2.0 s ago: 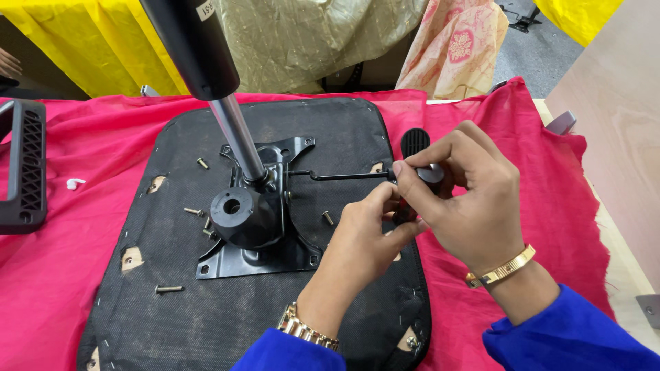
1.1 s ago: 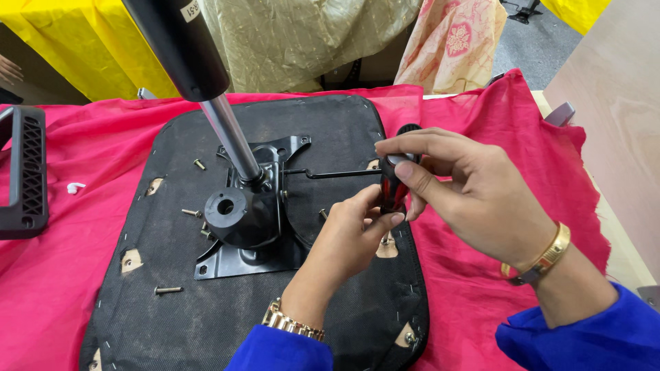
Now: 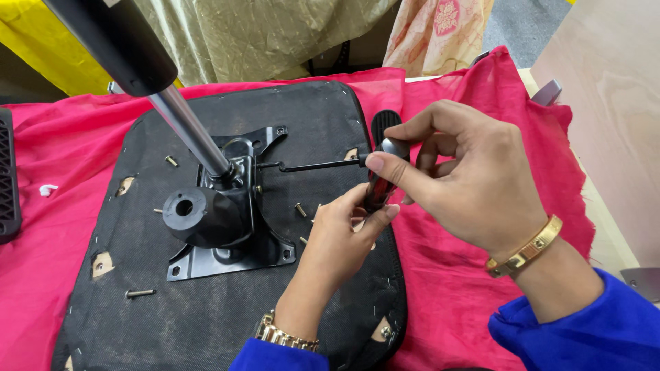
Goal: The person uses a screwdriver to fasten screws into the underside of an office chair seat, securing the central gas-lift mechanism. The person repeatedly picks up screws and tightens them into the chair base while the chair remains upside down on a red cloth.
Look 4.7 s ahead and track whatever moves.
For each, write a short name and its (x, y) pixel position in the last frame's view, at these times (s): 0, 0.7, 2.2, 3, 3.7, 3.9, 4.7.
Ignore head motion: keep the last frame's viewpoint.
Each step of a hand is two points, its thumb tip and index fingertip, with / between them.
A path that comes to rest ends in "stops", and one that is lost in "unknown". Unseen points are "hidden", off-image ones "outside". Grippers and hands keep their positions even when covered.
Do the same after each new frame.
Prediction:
red and black screwdriver: (377, 191) (377, 185) (376, 178) (373, 182) (471, 151) (436, 188) (437, 237)
left hand: (397, 209)/(388, 199) (388, 210)/(377, 191) (379, 210)/(381, 186) (377, 213)/(379, 188) (324, 220)/(319, 194) (330, 232)/(316, 199) (315, 200)/(308, 203)
right hand: (378, 161)/(396, 140) (385, 166)/(391, 134) (367, 149)/(377, 122) (358, 142)/(399, 137) (447, 152)/(482, 123) (413, 189)/(429, 167) (410, 247)/(401, 223)

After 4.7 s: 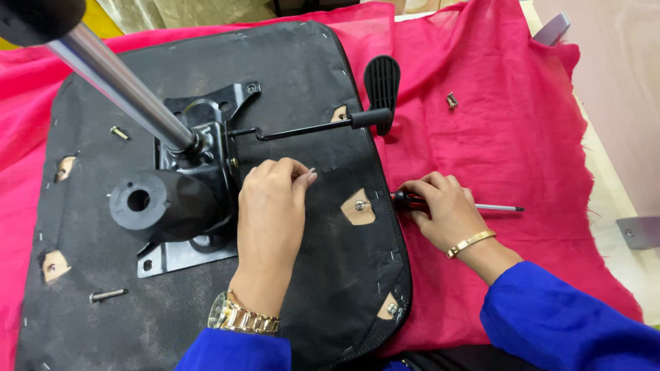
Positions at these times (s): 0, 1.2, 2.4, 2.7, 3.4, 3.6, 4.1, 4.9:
red and black screwdriver: (445, 204) (440, 203) (444, 203) (442, 203) (445, 205) (445, 205) (445, 205) (525, 47)
silver screw: (310, 172) (346, 107) (349, 109) (346, 114) (349, 113) (350, 113) (348, 112) (345, 111)
left hand: (312, 173)/(302, 176) (344, 103)/(353, 87) (346, 114)/(350, 102) (348, 110)/(341, 104) (349, 109)/(330, 101) (348, 108)/(339, 99) (347, 114)/(338, 104) (309, 109)/(332, 93)
right hand: (415, 215)/(405, 189) (415, 215)/(408, 187) (416, 215)/(409, 188) (417, 215)/(408, 188) (417, 217)/(410, 189) (418, 217)/(409, 190) (419, 216)/(409, 184) (563, 9)/outside

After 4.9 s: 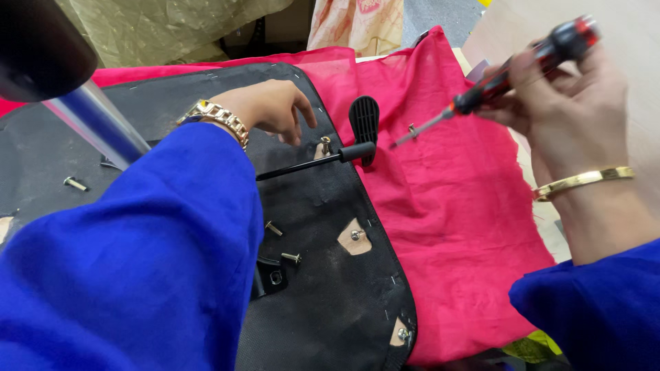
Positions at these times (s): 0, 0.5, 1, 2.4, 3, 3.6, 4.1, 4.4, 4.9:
red and black screwdriver: (493, 87) (397, 71) (370, 65) (354, 67) (354, 69) (351, 92) (348, 88) (353, 70) (348, 62)
left hand: (291, 145)/(311, 128) (323, 150)/(328, 137) (328, 150)/(335, 143) (312, 152)/(337, 123) (302, 146)/(328, 143) (305, 133)/(329, 141) (302, 139)/(329, 141) (304, 143)/(330, 145) (307, 148)/(331, 150)
right hand: (523, 58)/(535, 48) (400, 50)/(433, 25) (356, 56)/(396, 18) (341, 50)/outside (348, 53)/outside (342, 75)/(387, 31) (343, 80)/(383, 31) (360, 62)/(375, 8) (355, 59)/(368, 10)

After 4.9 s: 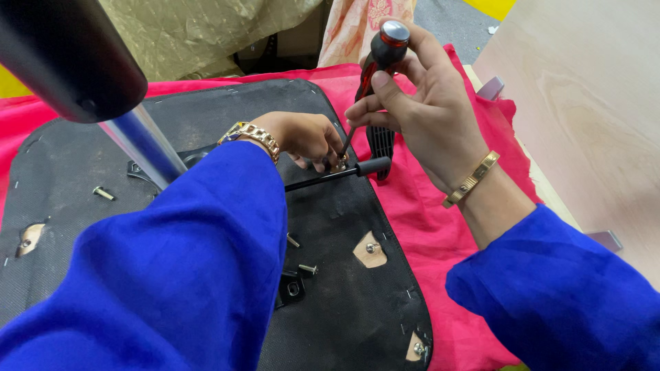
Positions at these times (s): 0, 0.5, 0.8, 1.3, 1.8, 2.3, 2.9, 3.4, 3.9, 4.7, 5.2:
red and black screwdriver: (369, 85) (363, 88) (368, 89) (361, 83) (358, 80) (361, 81) (357, 77) (365, 85) (359, 63) (354, 61) (349, 63)
silver screw: (340, 161) (339, 161) (342, 163) (342, 161) (341, 159) (340, 160) (341, 160) (342, 161) (336, 153) (327, 144) (327, 150)
left hand: (320, 162)/(343, 163) (321, 165)/(347, 144) (328, 156)/(350, 144) (330, 158)/(351, 147) (325, 152)/(350, 143) (319, 159)/(348, 141) (326, 155)/(351, 141) (314, 96)/(335, 76) (386, 81)/(357, 58) (387, 64)/(368, 38) (379, 60)/(370, 42)
right hand: (377, 82)/(389, 36) (364, 84)/(387, 35) (364, 83)/(390, 34) (364, 65)/(381, 17) (363, 65)/(369, 28) (366, 75)/(375, 27) (360, 68)/(367, 26) (349, 72)/(380, 14) outside outside (353, 2)/outside

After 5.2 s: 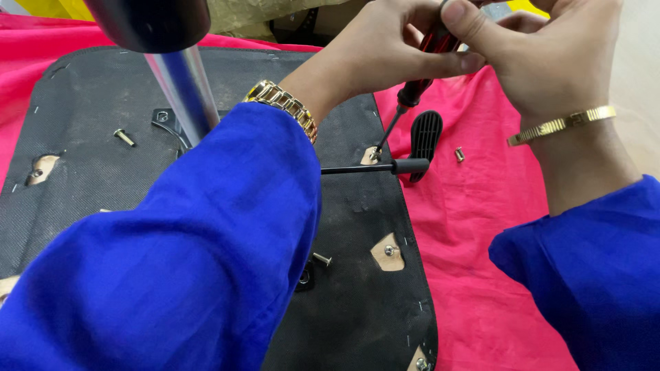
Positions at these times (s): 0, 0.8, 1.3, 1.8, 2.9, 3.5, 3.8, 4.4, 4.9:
red and black screwdriver: (425, 67) (425, 87) (429, 86) (436, 88) stops
silver screw: (375, 155) (386, 161) (391, 161) (392, 161) (391, 156) (399, 158) (397, 156) (396, 158) (392, 157)
left hand: (458, 71)/(450, 48) (459, 72)/(455, 63) (465, 55)/(466, 42) (468, 58)/(466, 35) (475, 65)/(482, 19) (460, 74)/(468, 43) (460, 80)/(455, 68) (463, 88)/(463, 64) (466, 66)/(460, 59)
right hand: (456, 3)/outside (467, 28)/(458, 9) (486, 18)/(473, 20) (479, 21)/(493, 23) (481, 8)/outside (462, 10)/(453, 10) (471, 16)/(466, 13) (479, 29)/(483, 17) (487, 20)/(477, 10)

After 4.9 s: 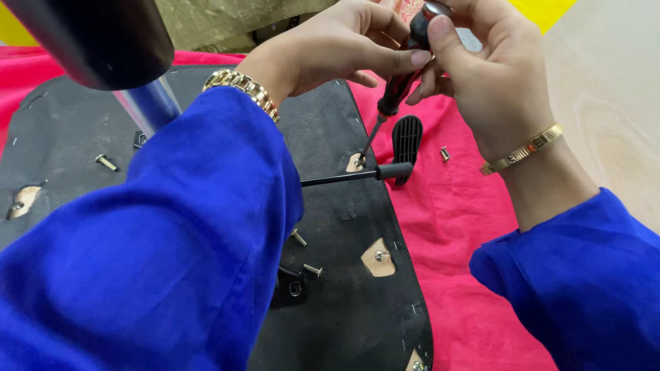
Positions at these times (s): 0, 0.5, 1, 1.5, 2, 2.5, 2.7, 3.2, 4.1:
red and black screwdriver: (398, 85) (396, 81) (401, 86) (400, 87) (400, 85) (399, 86) (398, 88) (395, 86) (376, 79)
left hand: (421, 64)/(418, 56) (416, 74)/(385, 43) (421, 69)/(432, 35) (417, 62)/(430, 39) (415, 67)/(426, 39) (413, 59)/(427, 33) (417, 74)/(431, 42) (416, 80)/(441, 24) (404, 32)/(396, 34)
right hand: (432, 17)/(424, 7) (433, 12)/(415, 9) (441, 28)/(427, 11) (441, 25)/(426, 8) (439, 30)/(424, 6) (439, 29)/(431, 10) (418, 26)/(432, 5) (419, 35)/(431, 12) (329, 236)/(348, 174)

